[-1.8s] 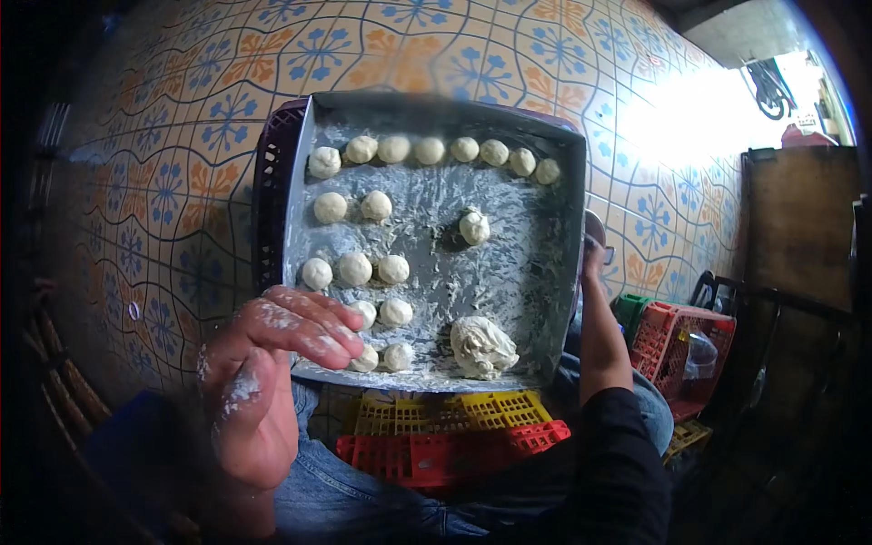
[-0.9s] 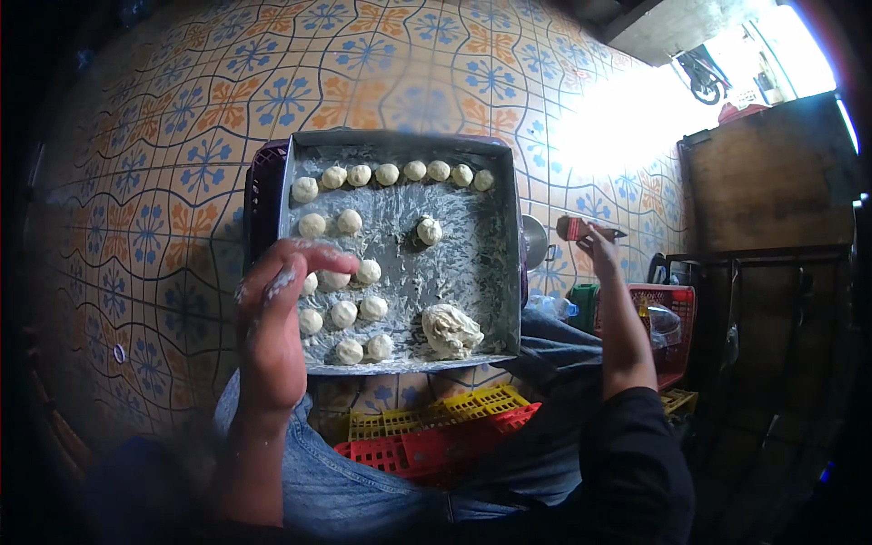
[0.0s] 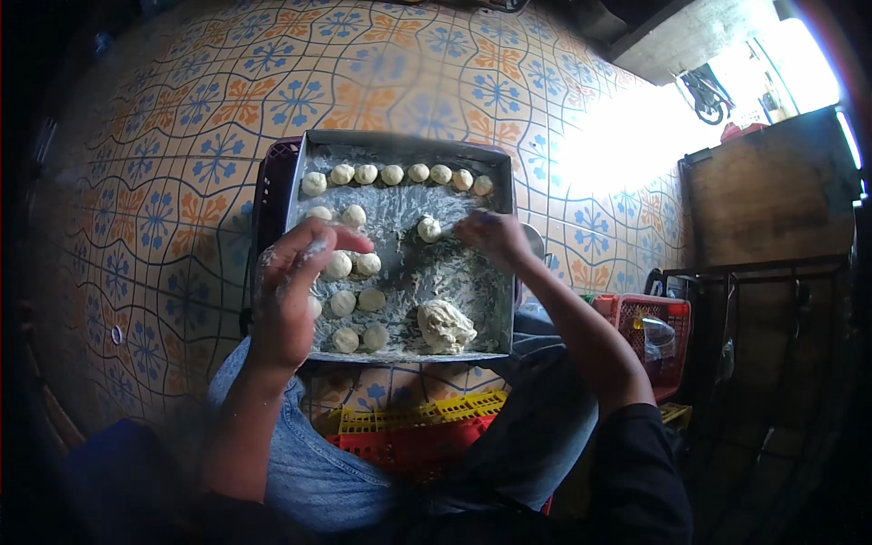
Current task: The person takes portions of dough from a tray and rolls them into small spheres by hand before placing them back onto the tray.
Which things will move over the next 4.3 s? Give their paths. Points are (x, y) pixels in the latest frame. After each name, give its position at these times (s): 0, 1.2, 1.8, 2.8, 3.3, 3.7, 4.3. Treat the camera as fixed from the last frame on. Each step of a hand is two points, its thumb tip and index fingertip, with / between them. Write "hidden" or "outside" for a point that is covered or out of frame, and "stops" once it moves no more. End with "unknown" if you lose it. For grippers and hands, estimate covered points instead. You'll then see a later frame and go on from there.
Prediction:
pastry brush: (466, 228) (551, 235) hidden hidden hidden hidden hidden
small dough ball: (429, 229) (429, 229) (428, 240) (432, 285) (443, 211) (393, 249) hidden
left hand: (323, 235)/(358, 248) (326, 226)/(357, 245) (340, 227)/(364, 242) (359, 237)/(377, 246) (351, 212)/(368, 208) (385, 208)/(416, 219) (456, 256)/(473, 202)
right hand: (468, 230)/(465, 228) (547, 234)/(549, 234) (426, 254)/(418, 234) (443, 297)/(430, 289) (437, 202)/(432, 196) (447, 207)/(444, 172) (429, 233)/(396, 219)

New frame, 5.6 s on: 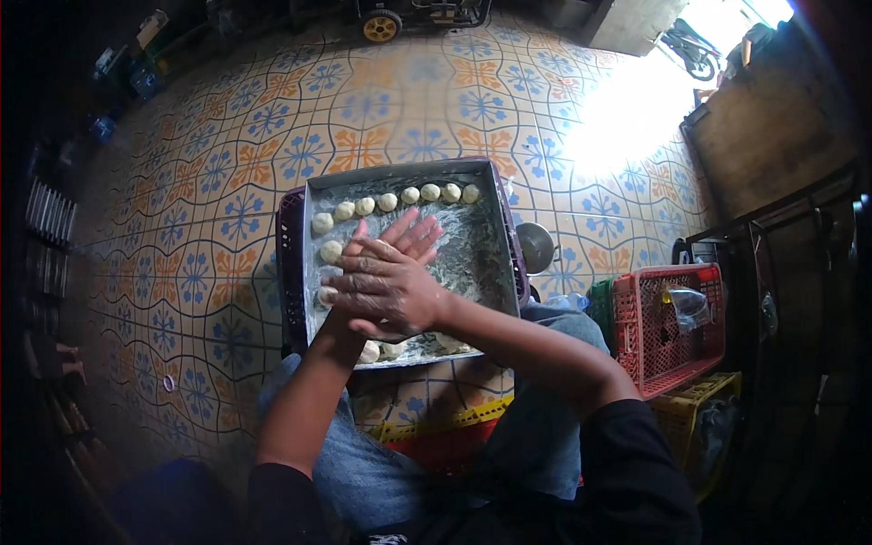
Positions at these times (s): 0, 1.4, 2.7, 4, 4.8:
small dough ball: hidden hidden hidden (404, 250) (385, 257)
left hand: (372, 222)/(426, 213) (369, 227)/(426, 216) (368, 234)/(402, 223) (376, 239)/(410, 227) (361, 222)/(397, 230)
right hand: (368, 285)/(354, 258) (378, 250)/(368, 217) (376, 243)/(362, 220) (399, 255)/(386, 235) (449, 205)/(423, 216)

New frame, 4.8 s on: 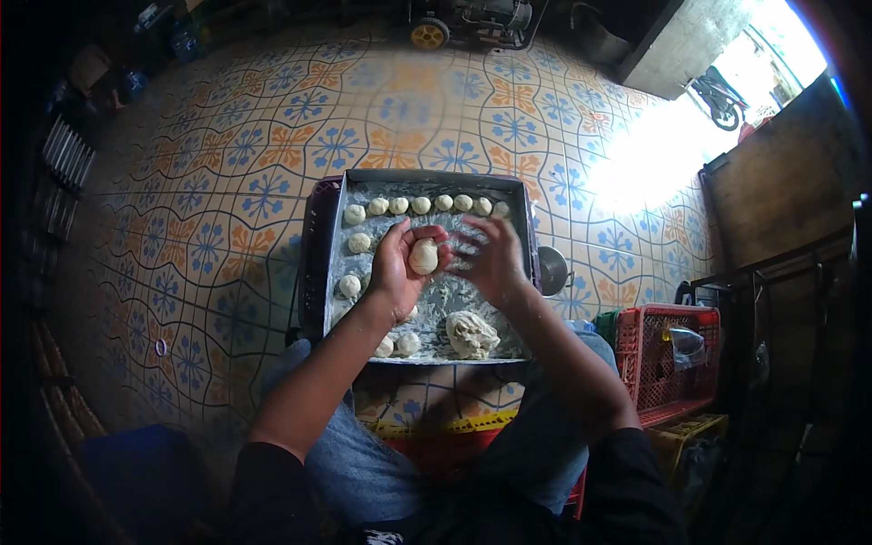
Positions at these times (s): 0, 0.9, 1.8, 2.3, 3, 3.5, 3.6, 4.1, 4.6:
small dough ball: (424, 256) (437, 270) (345, 345) stops
small dough ball: (390, 242) (390, 242) (390, 242) (390, 242) (390, 242) (389, 243) (390, 248) (417, 244) (391, 241)
left hand: (403, 219)/(436, 232) (366, 184)/(387, 200) (309, 173)/(332, 180) (313, 171)/(336, 179) (306, 171)/(328, 179) (294, 169)/(313, 174) (295, 171)/(315, 177) (308, 181)/(328, 189) (316, 180)/(337, 187)
right hand: (486, 217)/(460, 223) (425, 267)/(432, 272) (374, 332)/(367, 322) (361, 346)/(355, 339) (399, 280)/(395, 267) (388, 253)/(381, 237) (391, 257)/(386, 250) (407, 250)/(405, 244) (389, 254)/(383, 234)

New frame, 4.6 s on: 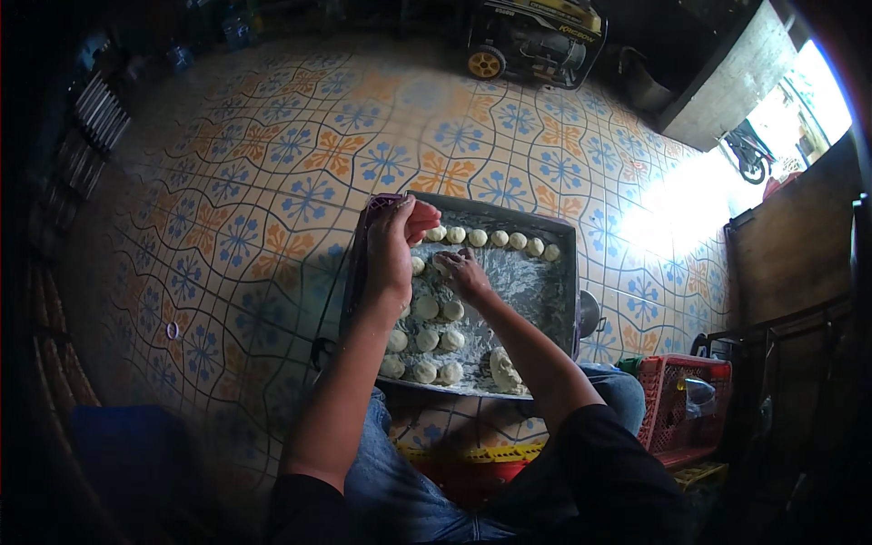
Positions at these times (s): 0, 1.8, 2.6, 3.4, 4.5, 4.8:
small dough ball: (443, 266) hidden hidden hidden hidden (527, 291)
left hand: (406, 198)/(425, 209) (554, 307)/(563, 276) (493, 253)/(542, 243) (480, 246)/(529, 266) (476, 251)/(539, 268) (479, 259)/(537, 279)
right hand: (440, 279)/(437, 258) (536, 276)/(503, 255) (499, 304)/(498, 251) (487, 292)/(486, 268) (498, 292)/(494, 284) (516, 264)/(510, 270)

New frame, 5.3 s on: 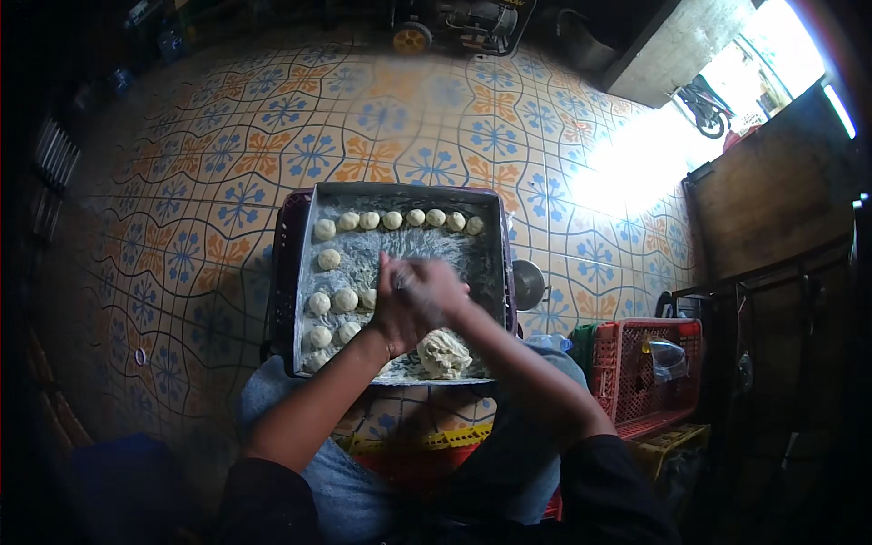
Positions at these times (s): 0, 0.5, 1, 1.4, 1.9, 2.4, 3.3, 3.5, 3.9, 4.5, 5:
left hand: (377, 249)/(450, 267) (358, 243)/(432, 257) (343, 238)/(402, 244) (375, 253)/(415, 253) (397, 261)/(433, 260) (371, 253)/(413, 247) (403, 261)/(426, 258) (417, 260)/(416, 253) (412, 254)/(417, 251) (388, 251)/(445, 246) (385, 249)/(435, 242)
right hand: (390, 274)/(390, 267) (375, 301)/(374, 275) (383, 289)/(373, 267) (389, 289)/(378, 258) (390, 282)/(379, 253) (376, 297)/(365, 265) (407, 252)/(400, 252) (389, 269)/(384, 255) (403, 273)/(395, 247) (392, 278)/(389, 251) (410, 256)/(404, 238)

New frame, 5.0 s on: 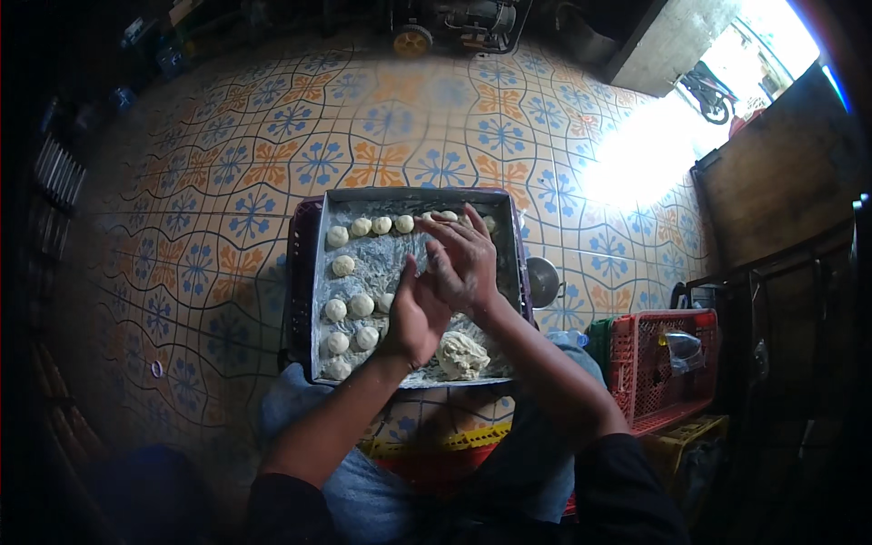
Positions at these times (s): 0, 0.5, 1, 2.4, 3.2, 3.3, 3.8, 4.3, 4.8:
left hand: (397, 253)/(447, 243) (366, 242)/(449, 238) (406, 254)/(423, 224) (422, 251)/(383, 215) (424, 261)/(425, 235) (418, 250)/(418, 223) (466, 289)/(463, 248) (470, 273)/(458, 237) (478, 297)/(466, 253)
right hand: (423, 259)/(416, 241) (394, 286)/(393, 277) (458, 224)/(422, 233) (423, 246)/(392, 238) (447, 236)/(413, 236) (431, 250)/(403, 250) (457, 244)/(409, 255) (473, 233)/(423, 242) (482, 233)/(428, 232)

